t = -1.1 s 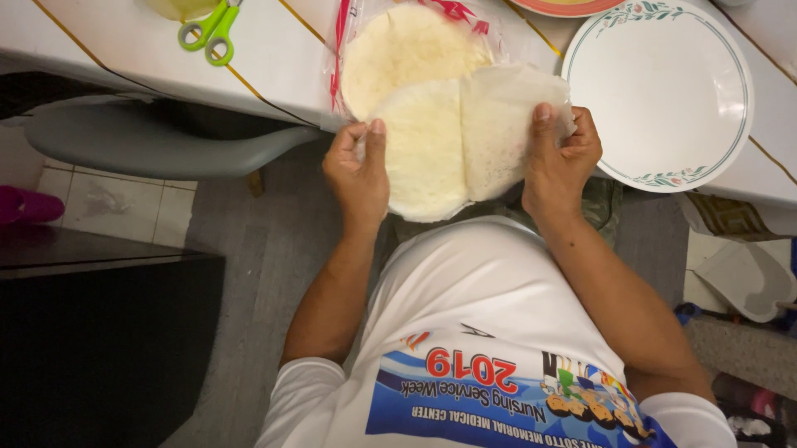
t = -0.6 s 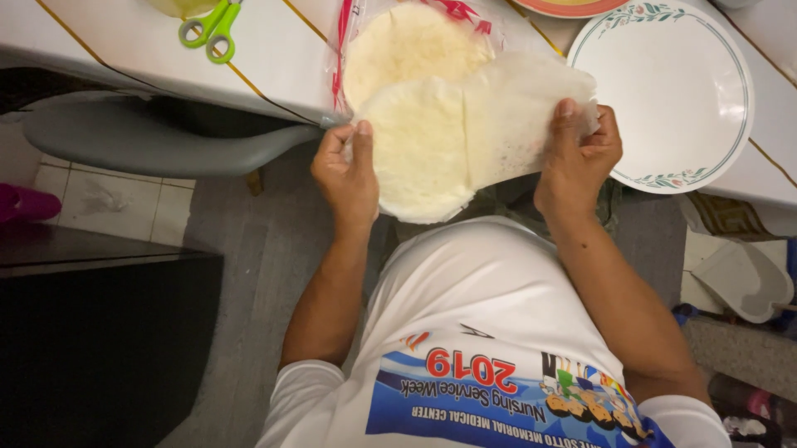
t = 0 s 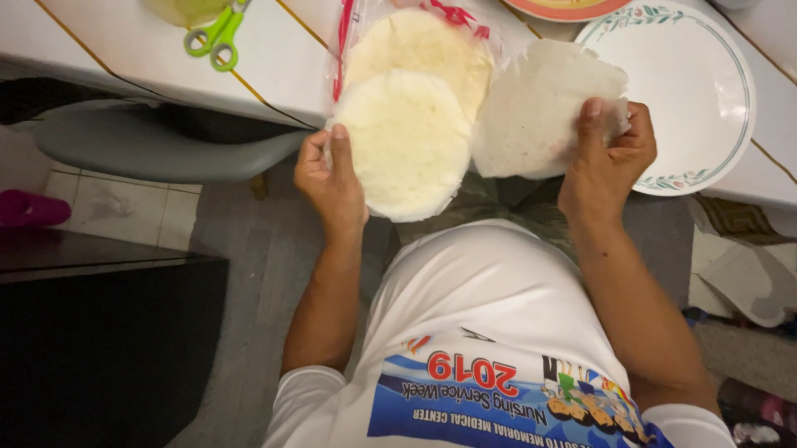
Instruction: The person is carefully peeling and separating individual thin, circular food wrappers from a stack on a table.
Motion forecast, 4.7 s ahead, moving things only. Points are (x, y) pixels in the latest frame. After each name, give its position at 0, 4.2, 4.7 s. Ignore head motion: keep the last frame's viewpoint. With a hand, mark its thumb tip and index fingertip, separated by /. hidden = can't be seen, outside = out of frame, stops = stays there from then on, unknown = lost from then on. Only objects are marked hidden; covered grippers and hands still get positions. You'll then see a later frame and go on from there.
thin round translucent wrapper: (548, 109) hidden outside
small stack of round wrappers: (403, 144) (419, 72) (416, 66)
left hand: (335, 131)/(339, 140) (380, 76)/(374, 71) (379, 73)/(373, 67)

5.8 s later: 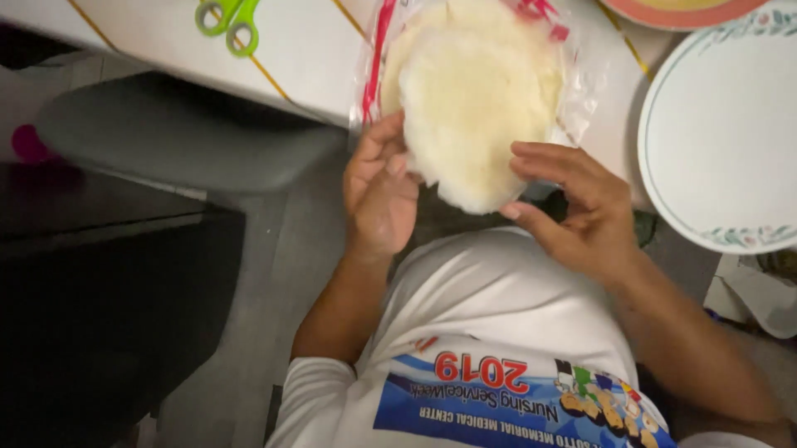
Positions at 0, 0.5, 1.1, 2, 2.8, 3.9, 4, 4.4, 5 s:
small stack of round wrappers: (471, 118) (478, 147) (486, 155) (478, 147) (484, 154) (477, 177) (480, 174) (498, 167) (505, 162)
left hand: (398, 157)/(404, 112) (443, 191)/(417, 145) (447, 194)/(443, 163) (453, 186)/(421, 157) (447, 194)/(426, 170) (426, 204)/(413, 173) (429, 197)/(415, 165) (445, 181)/(435, 146) (443, 175)/(433, 120)
right hand: (506, 202)/(515, 161) (480, 230)/(490, 212) (499, 211)/(498, 211) (490, 226)/(503, 207) (574, 217)/(585, 204) (542, 224)/(544, 205) (541, 227)/(545, 204) (538, 239)/(551, 196) (546, 225)/(558, 186)

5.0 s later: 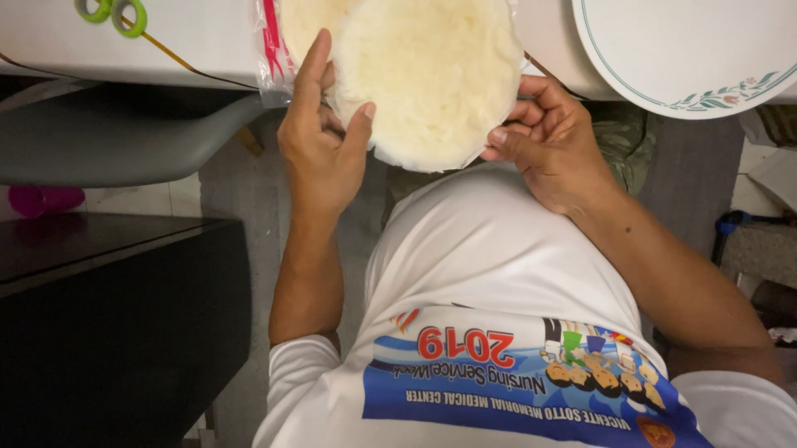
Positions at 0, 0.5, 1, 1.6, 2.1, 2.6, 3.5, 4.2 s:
small stack of round wrappers: (427, 75) (429, 83) (432, 96) (435, 76) (429, 65) stops
left hand: (363, 107)/(324, 43) (353, 117)/(318, 70) (345, 112)/(323, 69) (375, 80)/(361, 30) (442, 158)/(438, 131) (430, 152)/(439, 137) (427, 157)/(431, 138) (440, 153)/(440, 137)
right hand: (494, 137)/(501, 89) (486, 143)/(496, 123) (475, 164)/(484, 104) (481, 147)/(481, 94) (476, 169)/(499, 56) (474, 152)/(524, 35) (464, 151)/(516, 43) (461, 150)/(521, 37)

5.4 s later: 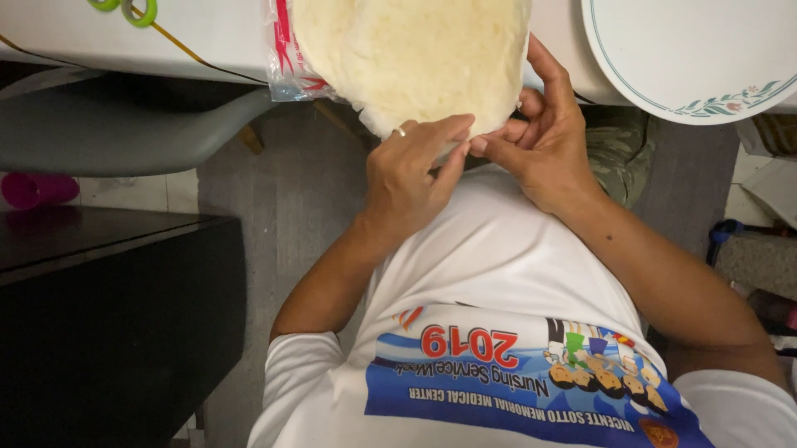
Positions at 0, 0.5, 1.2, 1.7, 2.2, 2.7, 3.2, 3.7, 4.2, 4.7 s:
small stack of round wrappers: (436, 52) (430, 48) (444, 69) (447, 71) (444, 67) (439, 68) (444, 69) (449, 66) stops
left hand: (460, 139)/(467, 122) (460, 140)/(468, 116) (359, 133)/(362, 126) (373, 135)/(375, 134) (379, 137)/(386, 138) (381, 141)/(388, 141) (412, 145)/(386, 125) (431, 153)/(403, 129) stops
right hand: (474, 144)/(533, 38) (473, 146)/(535, 41) (520, 124)/(582, 42) (503, 121)/(524, 81) (427, 161)/(450, 155) (419, 163)/(436, 149) (438, 153)/(444, 158) (432, 153)/(441, 134) (440, 147)/(444, 147) (439, 146)/(443, 149)

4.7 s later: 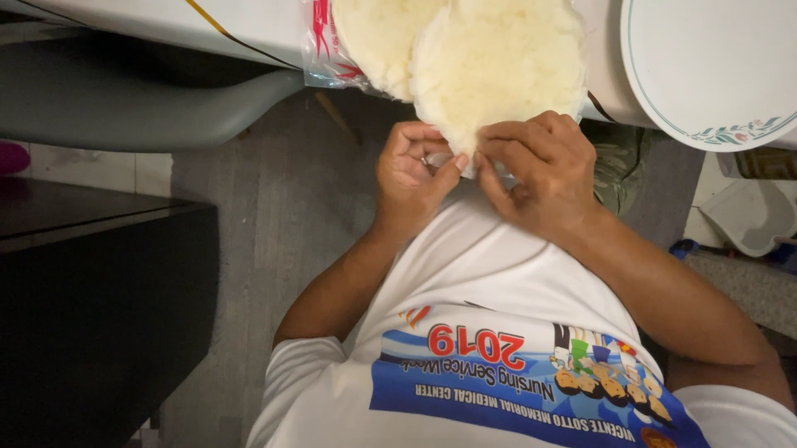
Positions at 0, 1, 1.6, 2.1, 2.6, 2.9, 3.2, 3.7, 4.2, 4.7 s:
small stack of round wrappers: (499, 71) (497, 73) (501, 71) (501, 70) (504, 69) (506, 66) (506, 65) (514, 73) (525, 78) (527, 88)
left hand: (463, 157)/(439, 132) (460, 143)/(439, 125) (467, 158)/(445, 128) (470, 146)/(450, 121) (463, 133)/(451, 120) (454, 129)/(443, 124) (463, 129)/(451, 125) (472, 135)/(455, 118) (477, 143)/(461, 118) (477, 129)/(460, 116)
right hand: (481, 149)/(484, 153) (486, 142)/(488, 146) (481, 148)/(485, 145) (484, 147)/(488, 146) (474, 152)/(491, 136) (483, 133)/(489, 129) (494, 135)/(495, 133) (504, 137)/(499, 130) (510, 132)/(506, 127) (514, 136)/(517, 132)

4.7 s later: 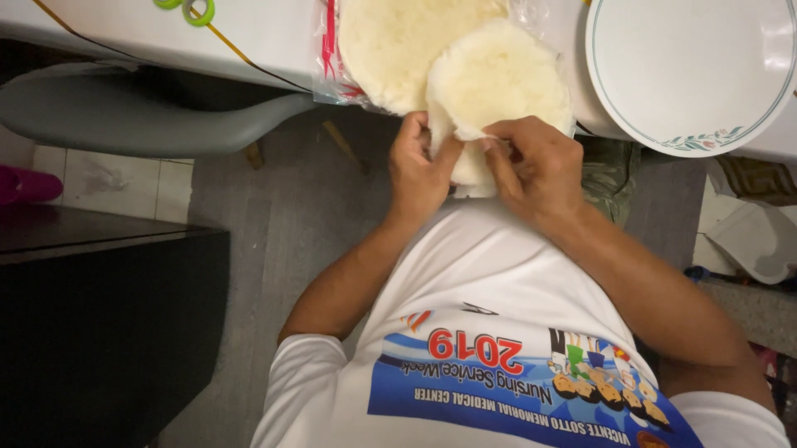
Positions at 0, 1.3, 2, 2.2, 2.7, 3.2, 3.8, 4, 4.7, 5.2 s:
small stack of round wrappers: (498, 97) (479, 101) (489, 110) (485, 112) (483, 119) (491, 120) (489, 97) (502, 87) (501, 98) (511, 108)
left hand: (458, 135)/(445, 125) (450, 115)/(444, 124) (450, 119)/(445, 131) (447, 118)/(442, 132) (442, 122)/(438, 133) (449, 118)/(442, 122) (498, 88)/(487, 92) (500, 90)/(495, 84) (456, 89)/(449, 98) (462, 101)/(451, 110)
right hand: (488, 137)/(490, 133) (507, 115)/(504, 116) (493, 128)/(502, 125) (509, 125)/(515, 126) (532, 112)/(535, 122) (549, 112)/(552, 121) (488, 178)/(516, 104) (483, 141)/(519, 89) (562, 107)/(560, 108) (543, 126)/(556, 118)

